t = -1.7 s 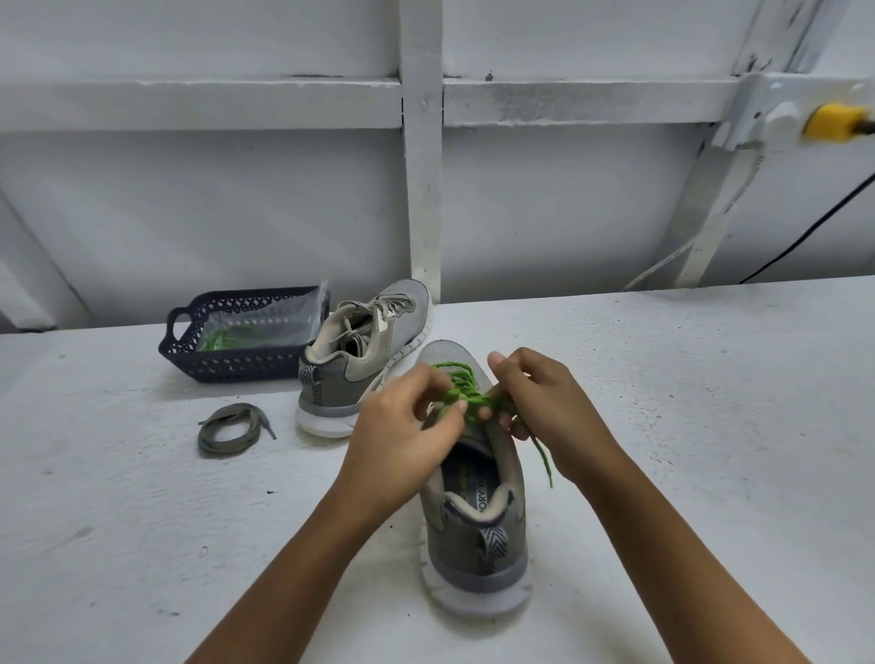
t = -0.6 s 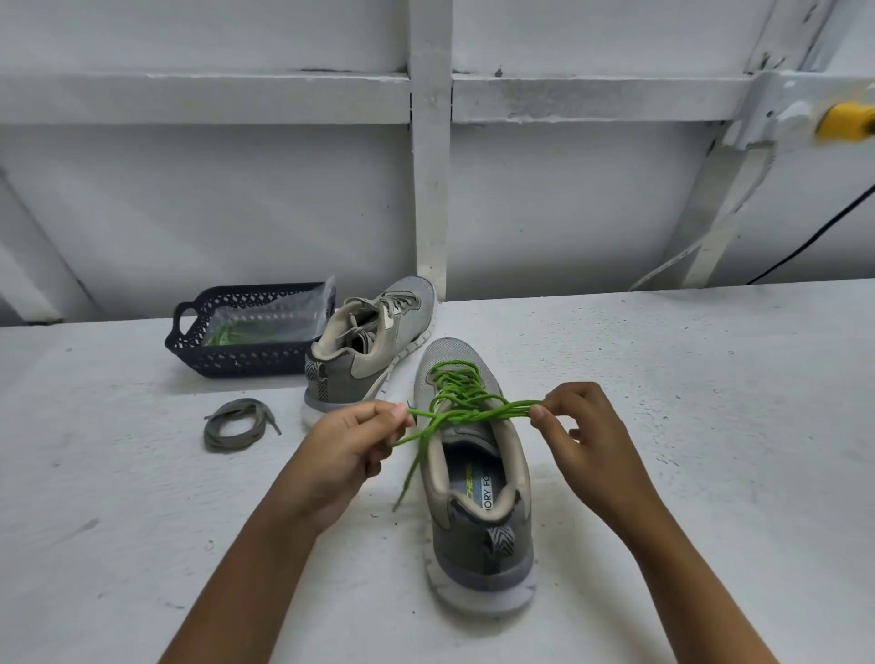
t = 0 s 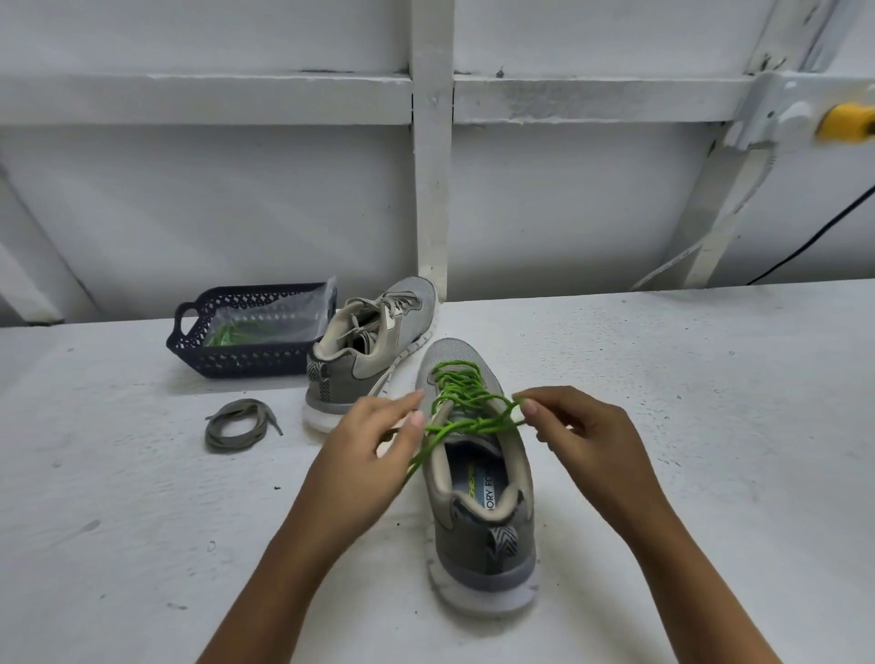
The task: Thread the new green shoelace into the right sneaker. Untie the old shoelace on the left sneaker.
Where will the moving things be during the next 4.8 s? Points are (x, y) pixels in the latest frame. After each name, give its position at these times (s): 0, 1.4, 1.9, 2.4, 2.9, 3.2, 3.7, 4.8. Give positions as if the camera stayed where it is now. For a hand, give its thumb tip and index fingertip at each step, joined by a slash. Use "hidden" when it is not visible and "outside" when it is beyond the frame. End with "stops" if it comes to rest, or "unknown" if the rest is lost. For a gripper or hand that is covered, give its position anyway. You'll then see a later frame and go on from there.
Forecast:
gray sneaker with green laces: (476, 479) (476, 479) (474, 477) (496, 352) (487, 341) (476, 342) stops
gray sneaker with gray laces: (372, 350) (372, 350) (372, 350) (372, 350) (372, 350) (372, 350) (364, 355) (391, 479)
green shoelace: (465, 408) (468, 416) (469, 410) (492, 310) (482, 306) (474, 306) stops
gray shoelace: (388, 307) (388, 307) (388, 307) (388, 307) (388, 307) (388, 307) (386, 305) (393, 409)
left hand: (421, 406)/(433, 387) (484, 466)/(443, 470) (485, 446)/(441, 380) (474, 313)/(482, 323) (471, 303)/(474, 321) (378, 277)/(385, 266) (347, 315)/(358, 310) (377, 412)/(385, 407)
right hand: (520, 407)/(510, 405) (527, 399)/(525, 451) (498, 421)/(492, 398) (516, 312)/(497, 308) (503, 306)/(488, 308) (461, 263)/(462, 245) (362, 340)/(394, 323) (411, 440)/(415, 398)

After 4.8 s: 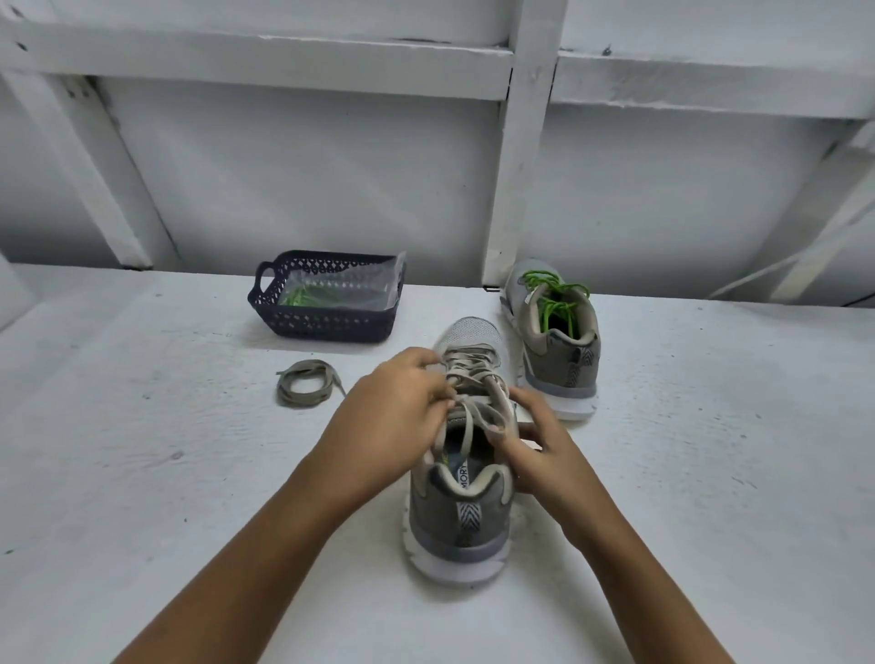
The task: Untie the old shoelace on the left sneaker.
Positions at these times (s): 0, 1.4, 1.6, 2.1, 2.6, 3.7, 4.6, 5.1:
gray shoelace: (470, 386) (470, 372) (471, 377) (471, 367) (463, 380) (469, 379) stops
left hand: (453, 387)/(458, 384) (455, 384)/(459, 393) (442, 374)/(445, 389) (444, 368)/(429, 377) (350, 378)/(359, 398) (444, 429)/(440, 376) (442, 427)/(445, 380) (439, 424)/(443, 377)
right hand: (482, 419)/(489, 379) (484, 376)/(477, 374) (502, 367)/(497, 384) (525, 365)/(533, 364) (567, 423)/(578, 432) (510, 386)/(502, 395) (503, 381)/(501, 389) (506, 384)/(509, 398)

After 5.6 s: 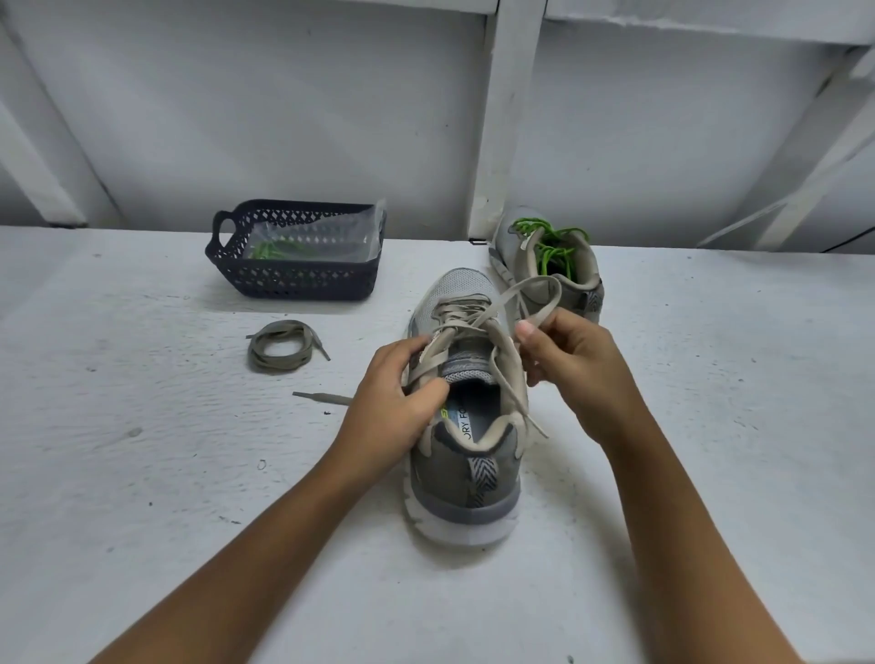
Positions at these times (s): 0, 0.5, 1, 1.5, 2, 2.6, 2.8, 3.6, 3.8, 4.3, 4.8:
gray shoelace: (474, 323) (473, 322) (463, 324) (459, 321) (458, 322) (450, 318) (446, 319) (454, 323) (445, 323) (458, 322) (464, 330)
left hand: (438, 380)/(437, 332) (436, 381)/(439, 333) (424, 326)/(444, 332) (426, 290)/(432, 300) (435, 319)/(435, 331) (420, 303)/(423, 317) (385, 277)/(400, 301) (436, 329)/(438, 342) (394, 288)/(401, 296) (388, 311)/(382, 255) (448, 353)/(448, 358)
right hand: (518, 324)/(517, 345) (524, 326)/(512, 335) (556, 293)/(560, 361) (500, 338)/(499, 345) (501, 335)/(500, 343) (502, 335)/(499, 343) (503, 334)/(499, 343) (502, 334)/(498, 342) (501, 332)/(499, 342) (503, 325)/(493, 307) (500, 358)/(499, 377)

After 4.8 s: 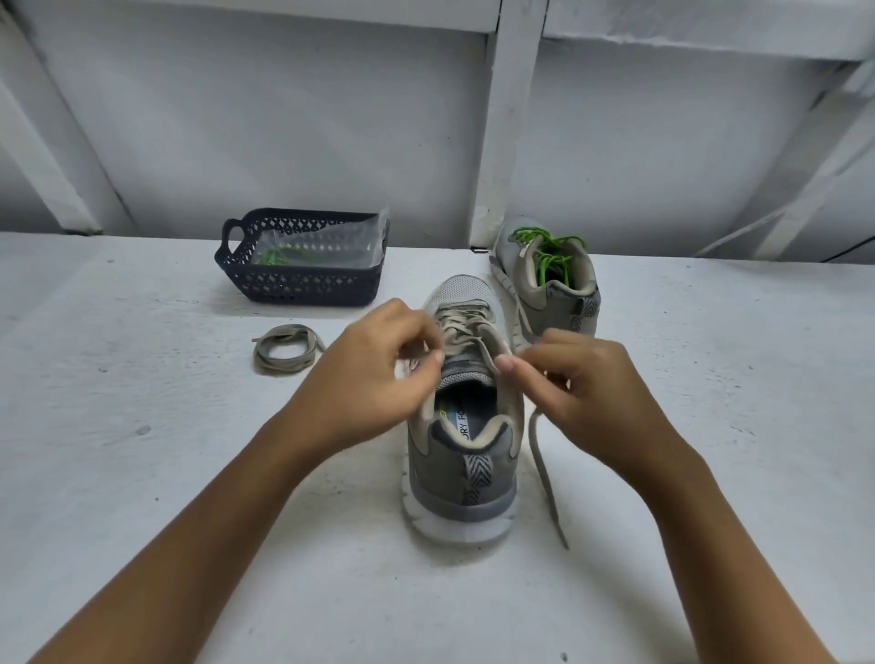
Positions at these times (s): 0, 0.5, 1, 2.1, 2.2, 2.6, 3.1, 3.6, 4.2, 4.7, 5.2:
left hand: (446, 354)/(446, 359) (449, 386)/(447, 330) (440, 379)/(446, 331) (440, 382)/(442, 333) (445, 379)/(445, 335) (443, 381)/(447, 336) (442, 380)/(446, 334) (453, 363)/(451, 324) (443, 295)/(448, 314) (441, 321)/(445, 334) (415, 272)/(438, 299)
right hand: (495, 360)/(495, 379) (479, 322)/(480, 330) (500, 281)/(498, 316) (489, 320)/(503, 348) (520, 291)/(523, 315) (490, 318)/(493, 338) (492, 318)/(493, 338) (600, 258)/(578, 318) (496, 331)/(497, 346) (500, 340)/(497, 350) (504, 340)/(498, 352)

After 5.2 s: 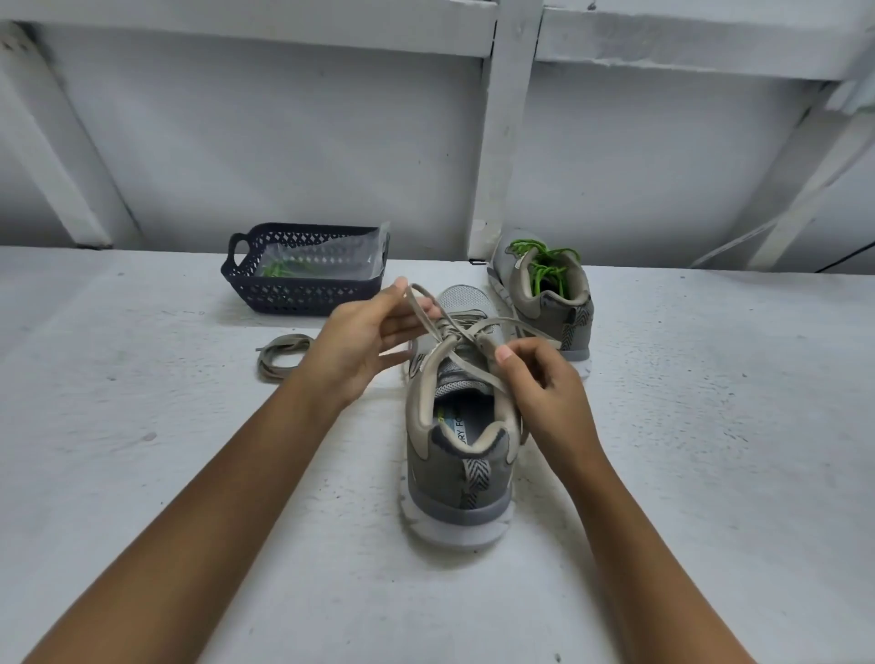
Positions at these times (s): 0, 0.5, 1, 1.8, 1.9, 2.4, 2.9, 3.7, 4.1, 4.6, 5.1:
left hand: (413, 283)/(435, 309) (373, 277)/(395, 288) (378, 296)/(397, 300) (368, 326)/(343, 366) (377, 322)/(363, 328) (440, 327)/(441, 332) (447, 379)/(438, 327) (434, 372)/(442, 362) (433, 373)/(441, 359) (438, 376)/(441, 351) (436, 376)/(443, 350)
right hand: (498, 348)/(493, 359) (499, 348)/(493, 359) (501, 349)/(494, 358) (516, 319)/(508, 326) (509, 312)/(491, 299) (483, 327)/(481, 331) (489, 319)/(486, 333) (494, 300)/(486, 326) (498, 299)/(492, 316) (513, 282)/(506, 301) (526, 264)/(518, 292)

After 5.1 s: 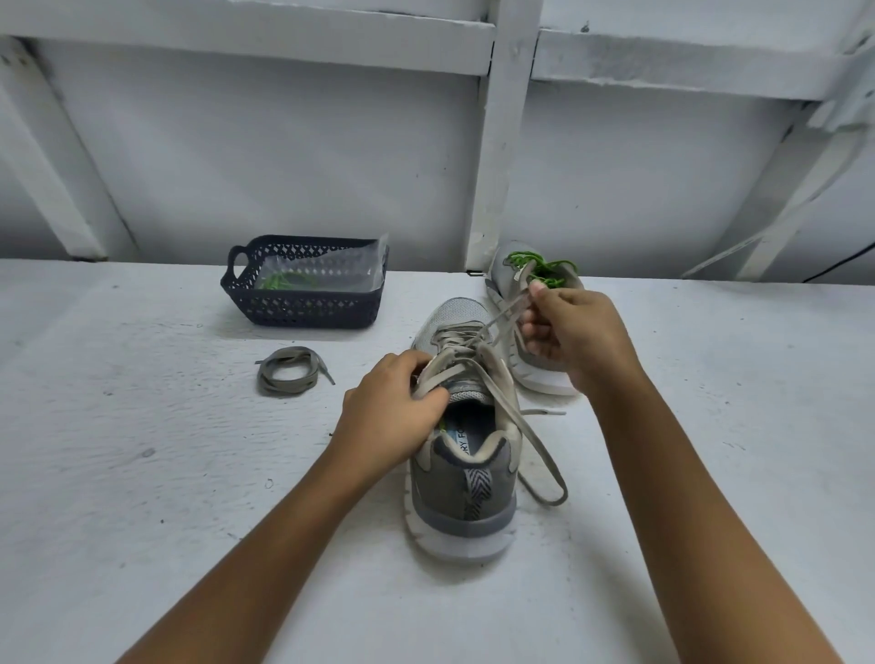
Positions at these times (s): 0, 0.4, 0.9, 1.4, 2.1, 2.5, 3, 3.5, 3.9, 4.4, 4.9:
left hand: (441, 388)/(445, 362) (441, 388)/(445, 362) (441, 390)/(443, 364) (440, 389)/(444, 363) (446, 343)/(453, 353) (438, 327)/(445, 341) (431, 322)/(439, 341) (414, 291)/(420, 307) (431, 326)/(435, 339) (447, 345)/(449, 351) (437, 337)/(441, 354)
right hand: (527, 277)/(520, 304) (555, 282)/(540, 302) (564, 279)/(552, 296) (534, 309)/(524, 322) (498, 368)/(496, 369) (495, 366)/(494, 372) (497, 369)/(495, 371) stops

